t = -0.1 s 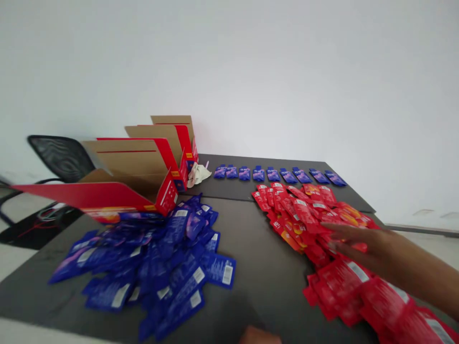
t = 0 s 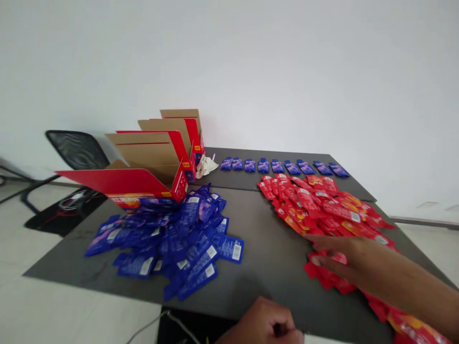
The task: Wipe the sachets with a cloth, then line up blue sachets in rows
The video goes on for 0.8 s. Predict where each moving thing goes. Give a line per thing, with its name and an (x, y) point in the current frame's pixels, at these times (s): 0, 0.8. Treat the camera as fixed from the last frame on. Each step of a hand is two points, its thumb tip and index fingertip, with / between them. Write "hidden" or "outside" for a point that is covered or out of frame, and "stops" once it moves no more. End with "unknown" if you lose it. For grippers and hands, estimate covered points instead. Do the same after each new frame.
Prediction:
left hand: (300, 342)/outside outside

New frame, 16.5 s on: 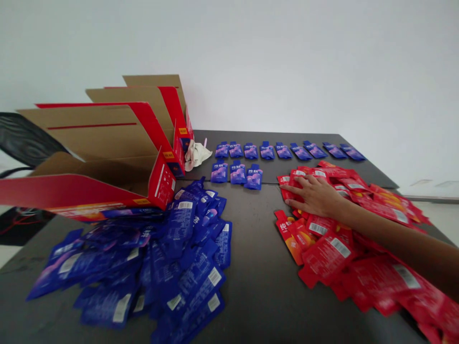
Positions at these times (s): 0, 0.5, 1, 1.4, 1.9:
blue sachet: (223, 244) (223, 244) (227, 240) (228, 238) (231, 239)
right hand: (288, 200)/(281, 186) (269, 214)/(263, 194) (222, 249)/(226, 220) (220, 244)/(225, 217) (224, 231)/(234, 225)

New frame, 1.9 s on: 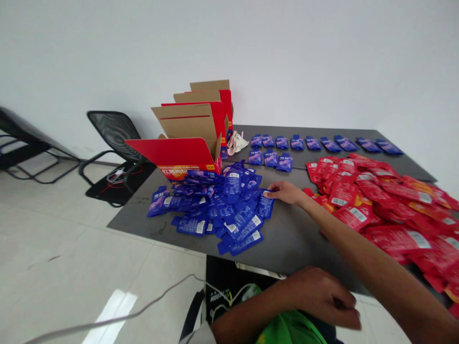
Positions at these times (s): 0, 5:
blue sachet: (266, 204) (309, 163)
right hand: (261, 196)/(267, 195) (305, 173)/(303, 165)

